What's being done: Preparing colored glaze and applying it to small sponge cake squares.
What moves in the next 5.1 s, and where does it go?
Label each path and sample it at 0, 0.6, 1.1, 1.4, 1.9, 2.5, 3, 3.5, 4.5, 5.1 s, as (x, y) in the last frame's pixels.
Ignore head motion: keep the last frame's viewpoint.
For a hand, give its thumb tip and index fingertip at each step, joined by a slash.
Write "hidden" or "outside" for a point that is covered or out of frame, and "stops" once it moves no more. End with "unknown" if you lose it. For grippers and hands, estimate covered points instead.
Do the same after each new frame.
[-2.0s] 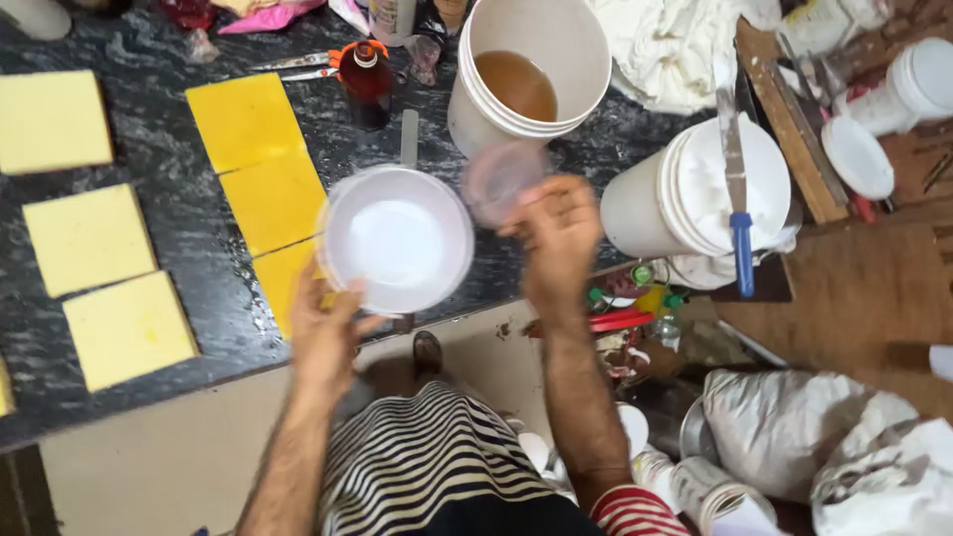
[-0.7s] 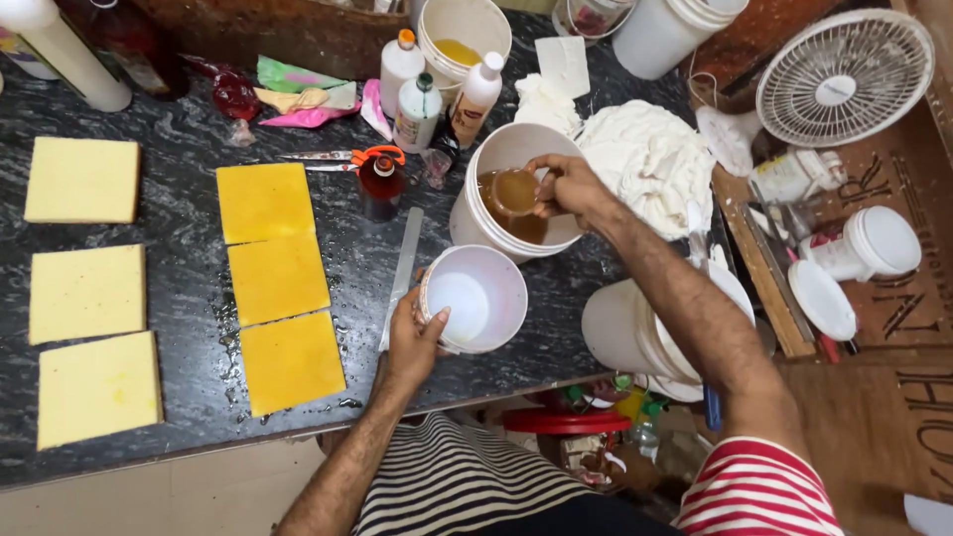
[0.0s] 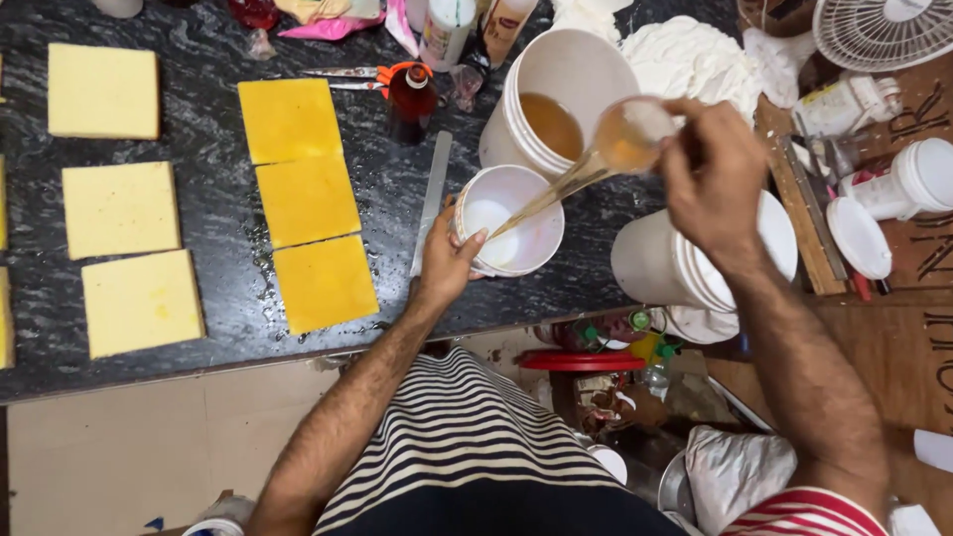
small white mixing bucket with handle: (508, 222) (493, 224) (500, 277) stops
small clear plastic cup: (631, 136) (518, 223) (534, 232) (542, 236) (551, 242) (509, 243) (534, 278) (512, 287) stops
stained white plastic tub: hidden outside outside outside outside (264, 110) (480, 206) (504, 208) (495, 198) (469, 208)
left hand: (484, 233)/(459, 206) (462, 235)/(452, 208) (298, 176)/(289, 161) outside outside (254, 167)/(197, 112) (460, 259)/(433, 201) (489, 275)/(481, 228) (485, 269)/(479, 227) (456, 253)/(420, 206)
right hand: (675, 134)/(673, 108) (533, 248)/(532, 243) unknown

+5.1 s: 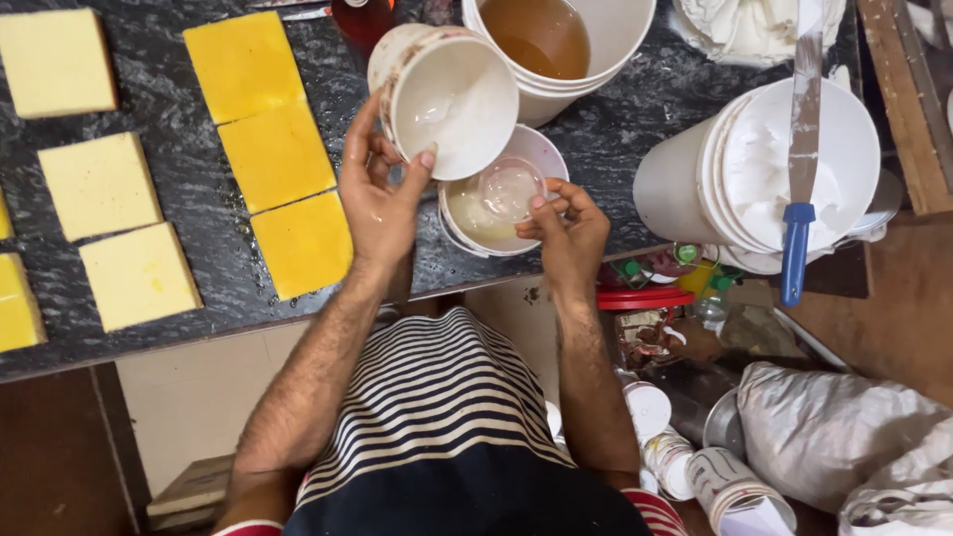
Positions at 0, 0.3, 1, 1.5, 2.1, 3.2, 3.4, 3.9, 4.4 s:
small clear plastic cup: (511, 188) (578, 152) (658, 91) (584, 158) (551, 169) (512, 181) (514, 183) (517, 187) (510, 203)
stained white plastic tub: (444, 103) (382, 102) (24, 73) outside outside stops
white food colouring bottle with red neck: outside outside outside outside outside (292, 122) (384, 159) (420, 175) (421, 165)
left hand: (430, 159)/(379, 103) (356, 153)/(308, 107) outside outside outside (333, 171)/(310, 78) (395, 184)/(414, 123) (408, 184)/(446, 142) (420, 199)/(422, 121)
right hand: (537, 199)/(543, 183) (604, 169)/(617, 147) (657, 160)/(658, 145) (604, 176)/(612, 183) (566, 183)/(574, 190) (518, 201)/(526, 207) stops

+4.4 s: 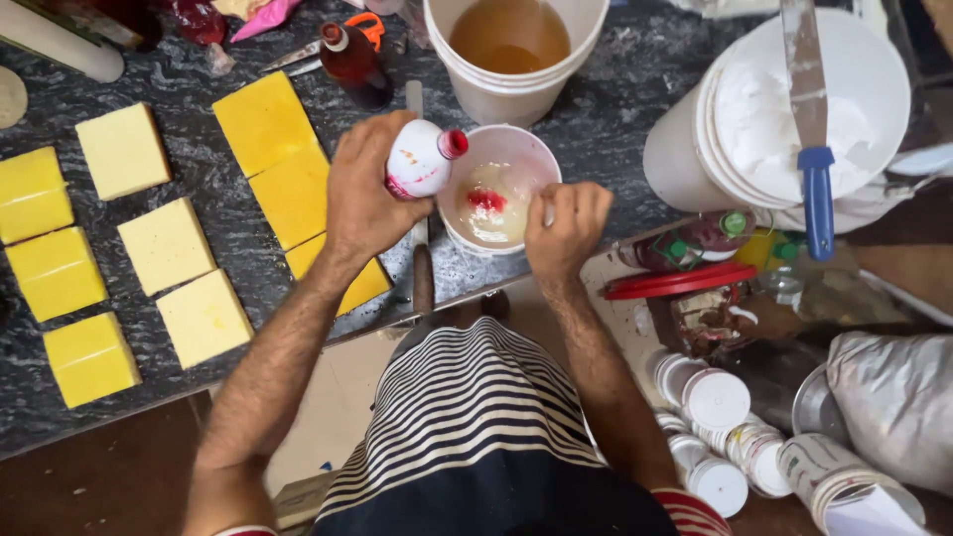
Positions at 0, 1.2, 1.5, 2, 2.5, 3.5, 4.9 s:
small white mixing bucket with handle: (499, 189) (539, 197) (560, 206) (550, 214) (544, 191) (531, 201) (521, 195)
small clear plastic cup: (524, 191) (567, 217) (582, 235) (573, 242) (565, 219) (557, 219) (546, 205)
white food colouring bottle with red neck: (415, 161) outside outside stops
white flip-cap bottle with pink label: hidden hidden hidden hidden outside (360, 132) (344, 116)
left hand: (429, 199)/(414, 120) outside (48, 9)/outside unknown
right hand: (535, 192)/(545, 193) (565, 226)/(598, 203) (579, 247)/(616, 229) (582, 257)/(618, 239) (579, 233)/(610, 209) (573, 232)/(599, 194) (571, 207)/(575, 191)

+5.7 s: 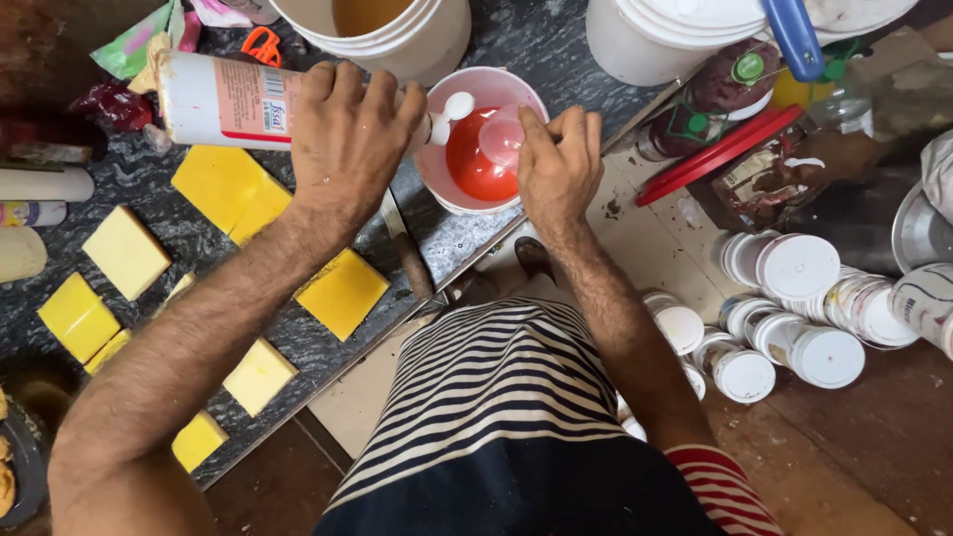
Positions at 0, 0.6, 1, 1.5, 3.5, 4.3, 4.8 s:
small white mixing bucket with handle: (479, 141) (480, 141) (483, 141) (486, 143) (503, 129) (487, 141) (457, 145)
small clear plastic cup: (506, 137) (506, 137) (509, 138) (511, 140) (525, 139) (477, 113) (484, 165)
white flip-cap bottle with pink label: (276, 106) (279, 90) (281, 84) (283, 84) hidden hidden hidden
right hand: (528, 136)/(521, 107) (528, 137)/(520, 107) (529, 136)/(522, 108) (531, 136)/(525, 110) (541, 141)/(562, 87) (490, 125)/(483, 116) (470, 143)/(461, 132)

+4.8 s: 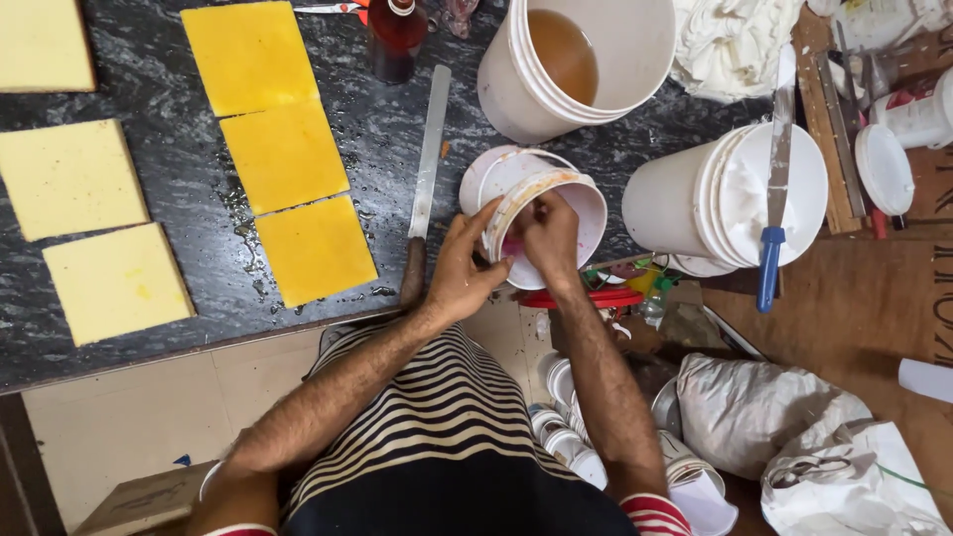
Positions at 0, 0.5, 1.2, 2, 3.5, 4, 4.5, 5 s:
small white mixing bucket with handle: (533, 216) (507, 195) (526, 231) (514, 228) (497, 213) (519, 241) (509, 229) (490, 218)
small clear plastic cup: (521, 232) (612, 172) (602, 191) (592, 211) (582, 200) (513, 235) (503, 240) (568, 197)
left hand: (504, 263)/(498, 198) (485, 236)/(459, 181) (501, 282)/(487, 219) (491, 268)/(466, 208) (481, 253)/(450, 198) (490, 280)/(474, 217) (484, 277)/(472, 212) (471, 259)/(444, 201)
right hand: (522, 209)/(520, 197) (632, 195)/(648, 172) (526, 231)/(524, 214) (615, 230)/(625, 216) (587, 226)/(606, 210) (543, 229)/(541, 210) (507, 229)/(500, 208) (585, 219)/(603, 192)

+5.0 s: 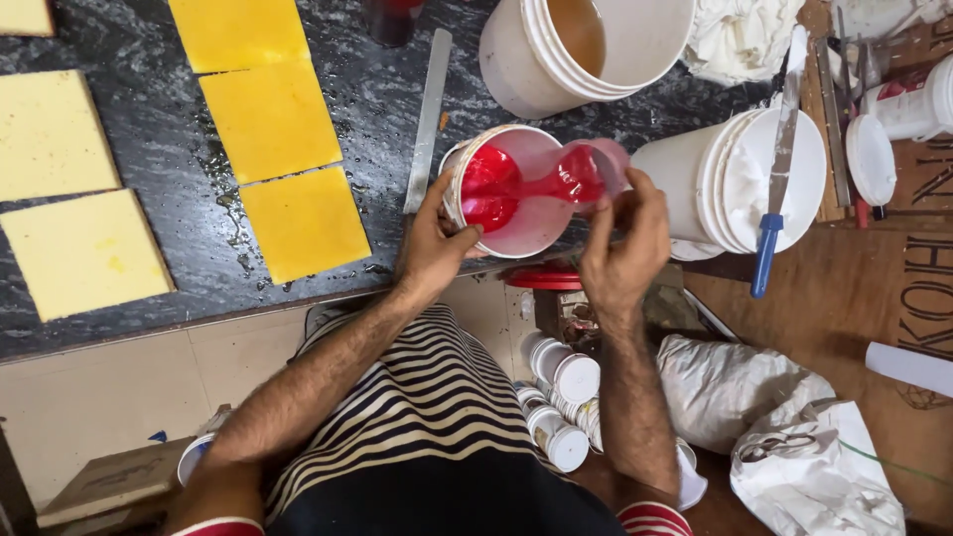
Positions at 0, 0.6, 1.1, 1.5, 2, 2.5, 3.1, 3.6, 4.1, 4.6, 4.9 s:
small white mixing bucket with handle: (508, 191) (524, 217) (521, 211) (513, 200) (525, 216) (532, 208) (469, 136) stops
small clear plastic cup: (591, 173) (503, 224) (509, 206) (596, 183) (505, 226) (517, 215) (535, 139) (149, 169) (14, 134) outside outside
left hand: (478, 232)/(453, 170) (485, 264)/(477, 198) (481, 256)/(471, 189) (476, 241)/(453, 175) (488, 266)/(477, 202) (500, 262)/(489, 198) (399, 197)/(362, 142) (151, 252)/(2, 193) (141, 221)/outside (144, 221)/outside (140, 219)/outside
right hand: (606, 196)/(629, 170) (522, 214)/(516, 194) (529, 213)/(533, 187) (603, 210)/(614, 191) (525, 214)/(523, 195) (527, 209)/(522, 191) (563, 151)/(562, 117) (171, 172)/(161, 125) (27, 130)/(19, 88) outside outside

